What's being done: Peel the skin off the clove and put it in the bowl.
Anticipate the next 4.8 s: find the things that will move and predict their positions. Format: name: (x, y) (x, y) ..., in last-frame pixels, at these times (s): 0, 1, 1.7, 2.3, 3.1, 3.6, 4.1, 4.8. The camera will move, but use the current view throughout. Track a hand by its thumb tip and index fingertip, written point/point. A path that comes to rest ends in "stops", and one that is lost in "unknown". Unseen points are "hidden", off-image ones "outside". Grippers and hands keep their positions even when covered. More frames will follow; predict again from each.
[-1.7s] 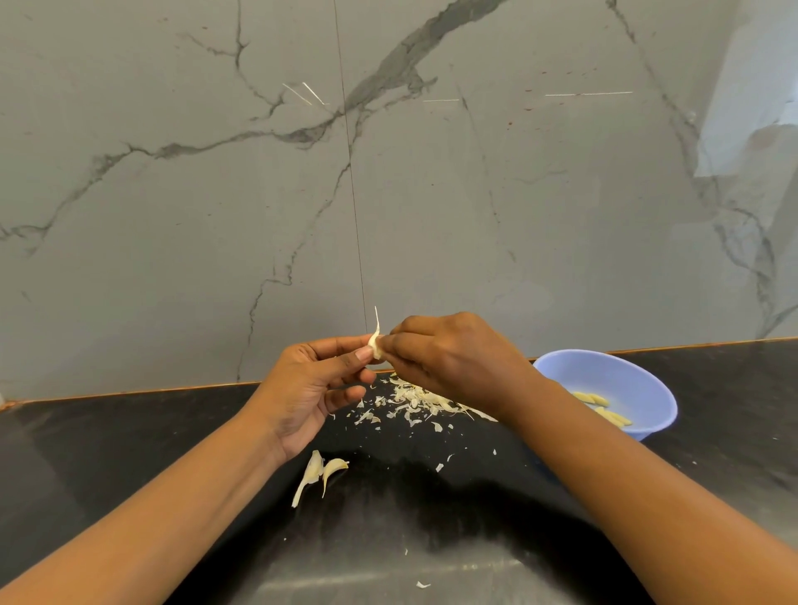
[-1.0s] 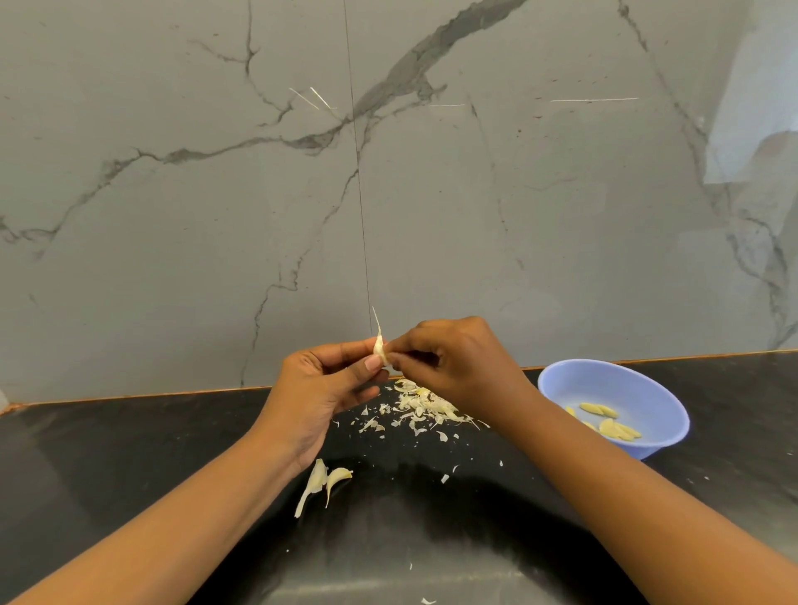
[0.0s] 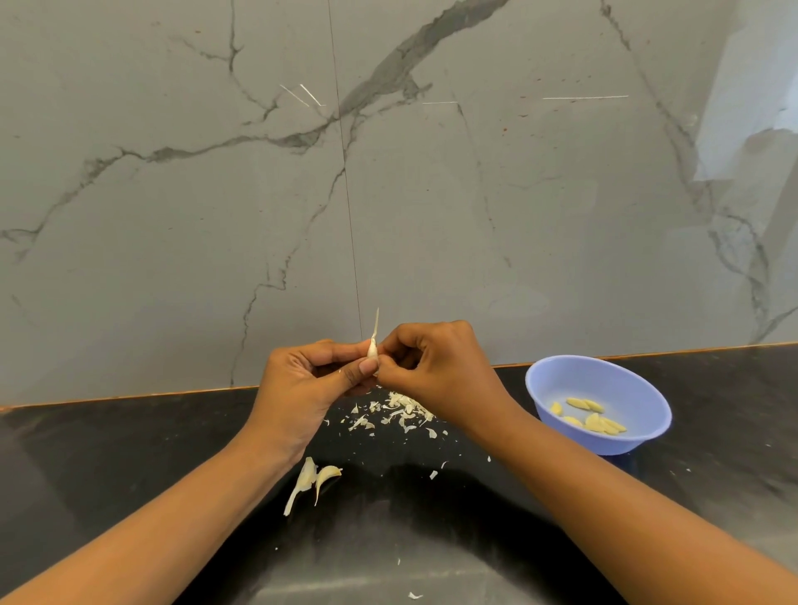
plump garlic clove: (373, 353) (385, 365) (385, 377) (384, 384) (380, 386) (372, 367) (349, 353) (348, 400)
left hand: (374, 369)/(379, 346) (390, 379)/(394, 358) (388, 386)/(392, 373) (388, 384)/(390, 373) (379, 380)/(381, 379) (371, 364)/(373, 359) (346, 348)/(351, 338) (345, 399)/(355, 394)
right hand: (375, 356)/(376, 358) (384, 370)/(381, 376) (378, 376)/(383, 384) (382, 376)/(383, 386) (383, 383)/(376, 387) (380, 368)/(375, 372) (409, 382)/(391, 368) (402, 391)/(400, 378)

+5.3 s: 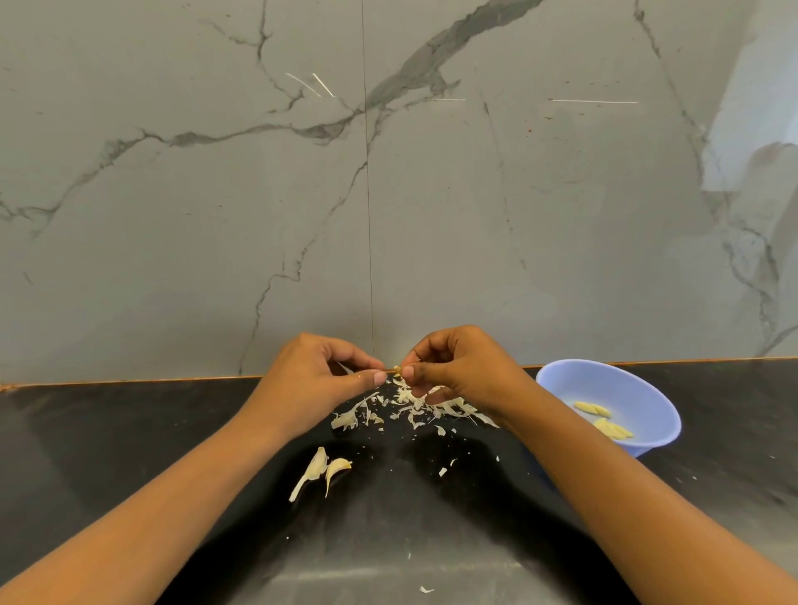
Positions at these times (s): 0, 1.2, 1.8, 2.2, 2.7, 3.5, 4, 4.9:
tiny garlic clove: (397, 371) (388, 354) (402, 352) (395, 359) (396, 373) (386, 357) stops
left hand: (388, 372)/(386, 371) (375, 362)/(377, 370) (383, 369)/(366, 379) (387, 362)/(394, 353) (393, 370)/(397, 362) (380, 356)/(384, 358) (381, 356)/(386, 355) (382, 349)/(388, 346)
right hand: (400, 371)/(403, 372) (386, 356)/(383, 360) (396, 349)/(397, 362) (390, 360)/(385, 371) (387, 379)/(393, 390) (389, 354)/(388, 361) (382, 348)/(387, 359) (384, 354)/(386, 357)

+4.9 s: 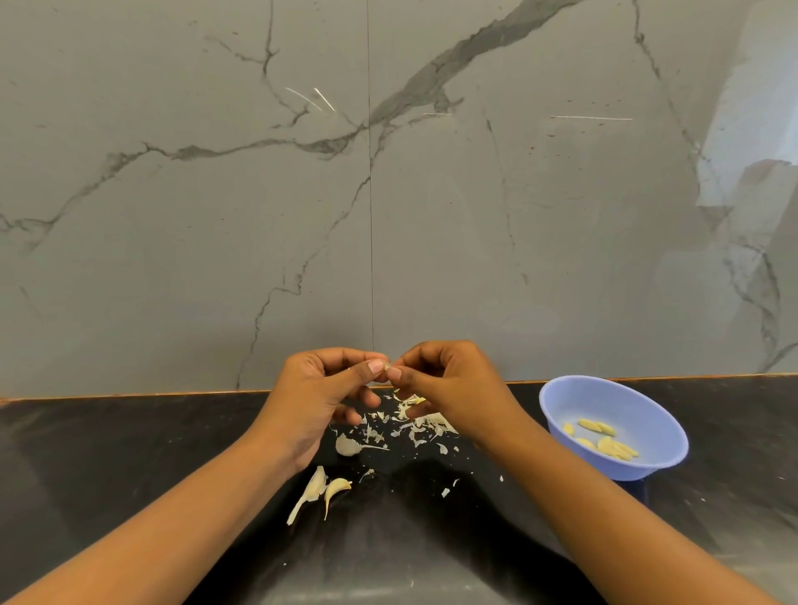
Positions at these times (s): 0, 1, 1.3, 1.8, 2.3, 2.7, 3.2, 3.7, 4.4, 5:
left hand: (384, 364)/(389, 361) (373, 361)/(377, 370) (377, 365)/(379, 372) (374, 378)/(377, 374) (375, 382)/(378, 375) (376, 379)/(381, 369) (390, 381)/(392, 372) stops
right hand: (385, 369)/(387, 373) (385, 366)/(388, 378) (392, 364)/(386, 373) (433, 377)/(398, 366) (402, 375)/(421, 376) (390, 375)/(388, 370) (393, 371)/(394, 369) (393, 368)/(390, 373) (393, 377)/(392, 384) (403, 365)/(392, 383)

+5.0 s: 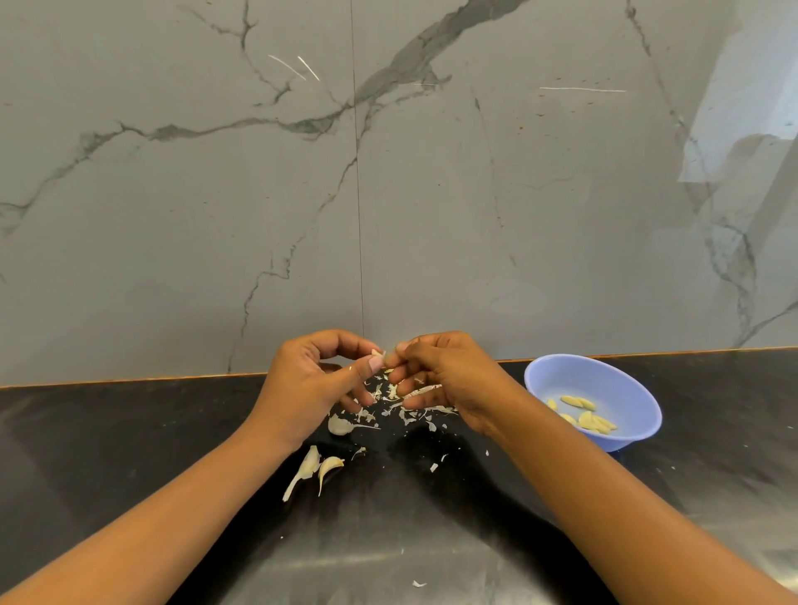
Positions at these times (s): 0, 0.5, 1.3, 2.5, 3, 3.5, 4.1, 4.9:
plump garlic clove: (340, 425) (340, 425) (340, 425) (340, 425) (340, 425) (340, 425) (357, 401) (369, 357)
left hand: (382, 360)/(378, 355) (377, 360)/(382, 356) (374, 351)/(380, 367) (368, 375)/(392, 364) (351, 374)/(352, 370) (341, 386)/(344, 385) (344, 358)/(332, 371) (368, 359)/(366, 350)
right hand: (394, 348)/(383, 365) (381, 358)/(364, 341) (391, 351)/(382, 354) (564, 319)/(538, 322) (447, 364)/(414, 321) (384, 394)/(395, 390) (355, 414)/(356, 397) (373, 362)/(378, 358)

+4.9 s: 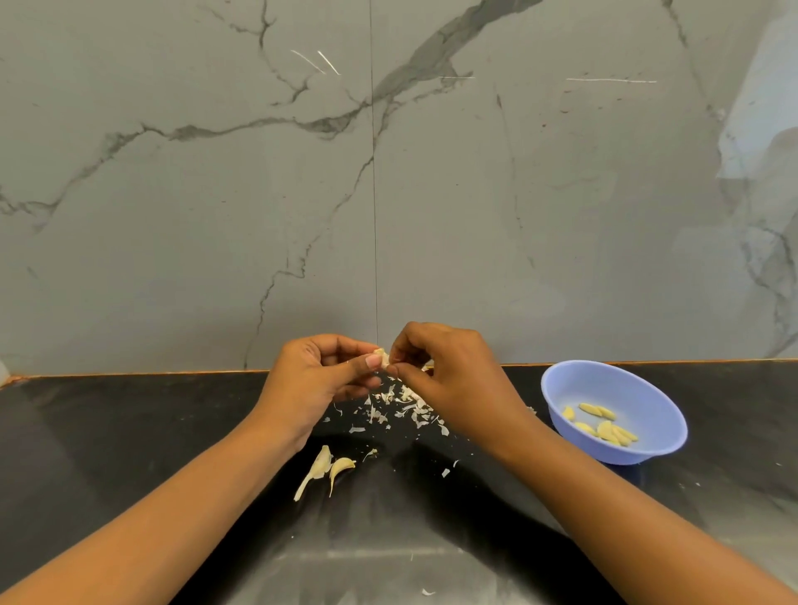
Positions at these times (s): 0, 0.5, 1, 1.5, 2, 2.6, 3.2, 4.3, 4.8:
left hand: (380, 360)/(379, 352) (381, 363)/(381, 348) (386, 361)/(392, 345) (389, 363)/(394, 356) (389, 369)/(398, 350) (391, 372)/(390, 362) (388, 366)/(387, 350) (373, 360)/(379, 341) (390, 365)/(388, 357)
right hand: (386, 364)/(391, 360) (412, 364)/(414, 361) (388, 372)/(397, 356) (396, 357)/(401, 358) (404, 358)/(407, 367) (403, 360)/(401, 362) (404, 359)/(403, 363) (413, 355)/(421, 351) (401, 358)/(398, 358)

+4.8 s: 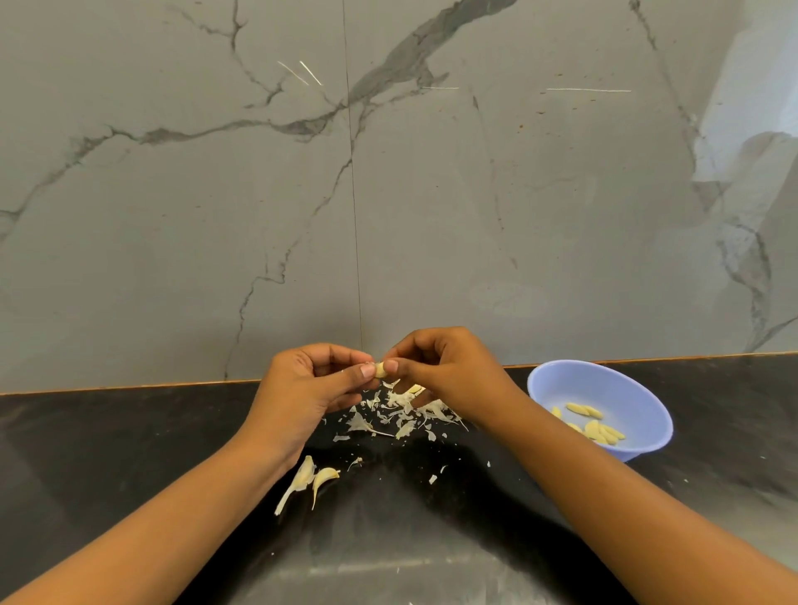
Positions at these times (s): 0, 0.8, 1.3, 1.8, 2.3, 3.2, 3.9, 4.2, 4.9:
plump garlic clove: (379, 371) (386, 382) (383, 372) (379, 375) (377, 374) (372, 367) (390, 368) (391, 369) (381, 325)
left hand: (373, 370)/(371, 362) (382, 376)/(379, 346) (375, 372)/(377, 355) (373, 373)/(373, 358) (374, 369)/(383, 361) (369, 375)/(374, 362) (368, 369)/(376, 349) (382, 387)/(390, 350) (381, 337)/(380, 327)
right hand: (385, 363)/(382, 363) (389, 377)/(390, 386) (387, 357)/(385, 374) (384, 377)/(382, 376) (384, 374)/(385, 376) (415, 356)/(400, 370) (397, 364)/(396, 372) (397, 366)/(399, 373) (435, 334)/(438, 326)

